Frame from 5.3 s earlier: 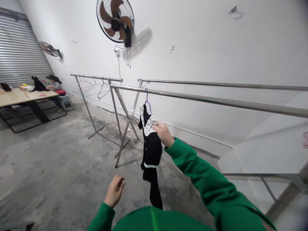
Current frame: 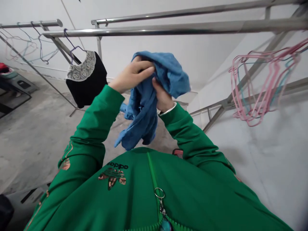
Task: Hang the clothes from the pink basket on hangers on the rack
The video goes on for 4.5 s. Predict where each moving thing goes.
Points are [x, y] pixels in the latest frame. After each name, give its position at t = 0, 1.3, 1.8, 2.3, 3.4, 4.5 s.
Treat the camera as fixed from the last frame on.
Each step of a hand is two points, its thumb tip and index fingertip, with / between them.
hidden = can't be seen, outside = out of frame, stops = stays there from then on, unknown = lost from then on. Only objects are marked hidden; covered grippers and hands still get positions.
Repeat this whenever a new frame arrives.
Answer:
blue ruffled dress: [147, 96] hidden [158, 118] [149, 114] [145, 117] [152, 116]
pink hanger: hidden hidden hidden hidden [286, 49] [173, 91]
left hand: [144, 66]/[146, 64] [136, 99]/[136, 97] [132, 102]/[133, 105] [129, 80]/[130, 79] [137, 88]/[136, 88] [127, 104]/[130, 98]

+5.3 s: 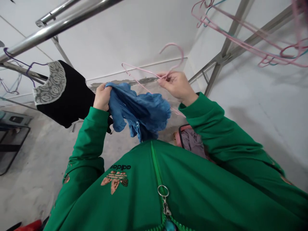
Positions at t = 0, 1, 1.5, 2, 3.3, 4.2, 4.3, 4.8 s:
blue ruffled dress: [140, 112] [140, 117] [141, 118] [139, 120] [141, 114] [143, 113] [145, 115] [150, 107]
pink hanger: [161, 78] [151, 93] [146, 82] [131, 94] [122, 93] [136, 83] [142, 81] [158, 71]
left hand: [112, 87]/[114, 86] [132, 97]/[135, 96] [128, 95]/[129, 96] [116, 105]/[118, 105] [106, 107]/[107, 104] [113, 106]/[113, 99] [117, 111]/[118, 100] [108, 104]/[111, 103]
right hand: [155, 82]/[155, 80] [145, 91]/[149, 99] [153, 113]/[157, 111] [167, 101]/[165, 100] [171, 95]/[168, 90] [171, 86]/[164, 83] [175, 85]/[168, 81] [187, 80]/[180, 77]

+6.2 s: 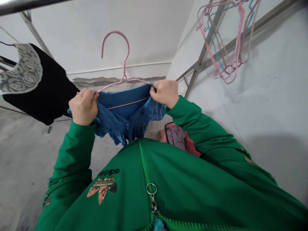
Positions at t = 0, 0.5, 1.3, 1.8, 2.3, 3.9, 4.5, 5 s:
blue ruffled dress: [128, 116] [130, 115] [137, 115] [140, 115] [136, 111] [89, 105] [82, 101] [82, 101]
pink hanger: [124, 81] [132, 86] [138, 87] [139, 85] [117, 78] [40, 58] [26, 46] hidden
light gray garment: [176, 136] [176, 136] [176, 136] [176, 136] [176, 136] [176, 136] [176, 136] [180, 126]
left hand: [97, 94]/[98, 97] [104, 96]/[105, 98] [110, 101]/[110, 93] [111, 93]/[111, 94] [86, 84]/[89, 87] [81, 139]/[86, 139] [99, 134]/[102, 136] [140, 135]/[138, 136]
right hand: [150, 89]/[152, 93] [131, 87]/[132, 88] [130, 85]/[139, 92] [130, 82]/[134, 88] [150, 92]/[149, 96] [56, 82]/[61, 86] unknown

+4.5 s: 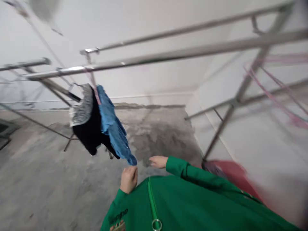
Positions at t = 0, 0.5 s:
light gray garment: [216, 169] [229, 172]
left hand: [135, 169]/[137, 171] [184, 177]/[181, 179]

